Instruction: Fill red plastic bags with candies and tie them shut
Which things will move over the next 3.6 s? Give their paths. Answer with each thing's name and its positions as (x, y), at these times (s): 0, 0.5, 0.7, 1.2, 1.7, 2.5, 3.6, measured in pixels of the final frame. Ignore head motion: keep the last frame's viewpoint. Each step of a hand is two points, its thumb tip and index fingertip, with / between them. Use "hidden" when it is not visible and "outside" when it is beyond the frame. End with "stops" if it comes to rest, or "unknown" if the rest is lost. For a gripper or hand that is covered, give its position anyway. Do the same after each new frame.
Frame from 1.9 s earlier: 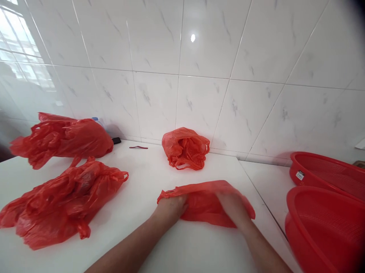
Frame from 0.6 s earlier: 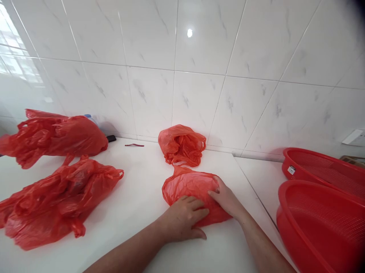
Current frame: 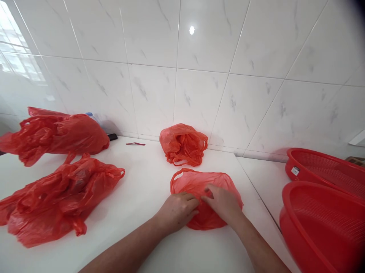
red plastic bag: (205, 197) (198, 193) (195, 198) (193, 204) (192, 197) (201, 198) (196, 198)
left hand: (196, 211)/(197, 211) (194, 203)/(191, 192) (192, 201)/(195, 193) (189, 209)/(187, 185) (203, 225)/(202, 219) (193, 206)/(193, 212) (195, 211)/(193, 192)
right hand: (206, 196)/(205, 193) (208, 195)/(205, 193) (205, 211)/(199, 203) (211, 193)/(209, 183) (209, 198)/(208, 186) (211, 190)/(210, 191) (197, 207)/(194, 193)

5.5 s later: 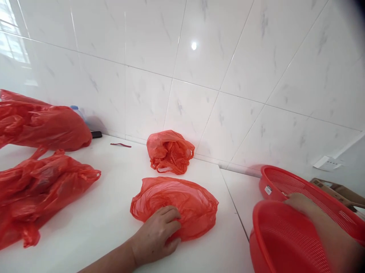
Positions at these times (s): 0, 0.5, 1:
red colander with white label: (308, 197) (280, 186) (229, 178)
left hand: (174, 235)/(179, 237) (173, 237)/(177, 238) (171, 239)/(178, 207)

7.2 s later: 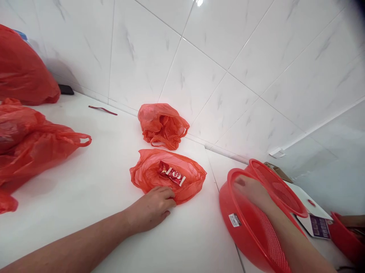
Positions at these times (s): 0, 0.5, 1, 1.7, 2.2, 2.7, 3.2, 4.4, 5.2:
red plastic bag: (168, 176) (168, 176) (169, 176) (167, 176) (167, 175) (168, 176) (170, 178) (172, 180) (172, 184)
red candy packet with white ends: (176, 177) (176, 177) (176, 177) (176, 177) (176, 177) (176, 177) (176, 177) (177, 180) (174, 186)
dark brown candy packet: hidden hidden (245, 179) (154, 176) stops
left hand: (167, 210)/(174, 214) (167, 209)/(175, 213) (166, 210)/(174, 213) (167, 211)/(173, 213) (166, 211)/(174, 212) (167, 211)/(173, 213) (167, 205)/(175, 209) (158, 186)/(168, 176) (172, 188)/(169, 165)

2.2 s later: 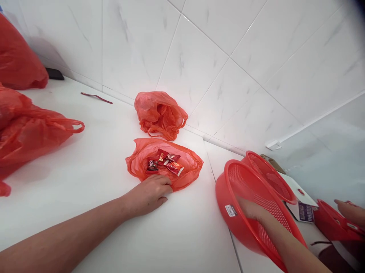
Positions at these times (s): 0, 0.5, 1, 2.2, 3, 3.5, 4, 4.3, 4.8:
red plastic bag: (165, 164) (166, 165) (167, 166) (169, 169) (169, 172) stops
red candy packet with white ends: (175, 168) (175, 168) (175, 168) (175, 170) (172, 174) (168, 176) (167, 179) (163, 170) (163, 169)
maroon candy packet with heart picture: (173, 158) (173, 158) (173, 158) (173, 158) (173, 158) (173, 158) (173, 158) (173, 158) (182, 165)
left hand: (164, 197)/(171, 199) (164, 198)/(170, 199) (164, 192)/(172, 196) (156, 175)/(165, 165) (169, 176)/(166, 155) (168, 179)/(168, 164) (168, 181)/(166, 171) (164, 170)/(159, 166) (160, 165)/(156, 165)

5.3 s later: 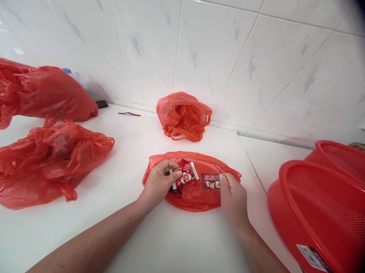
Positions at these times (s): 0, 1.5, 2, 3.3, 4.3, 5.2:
red candy packet with white ends: (184, 176) (187, 173) (187, 172) (187, 172) (195, 184) (197, 184)
left hand: (182, 171)/(178, 171) (179, 170)/(180, 167) (180, 171)/(180, 168) (179, 170)/(180, 168) (184, 180)/(192, 177) (182, 179)/(193, 172)
right hand: (222, 176)/(222, 188) (219, 176)/(213, 175) (220, 176)/(213, 175) (214, 182)/(211, 174) (208, 183)/(204, 177) (211, 182)/(205, 178)

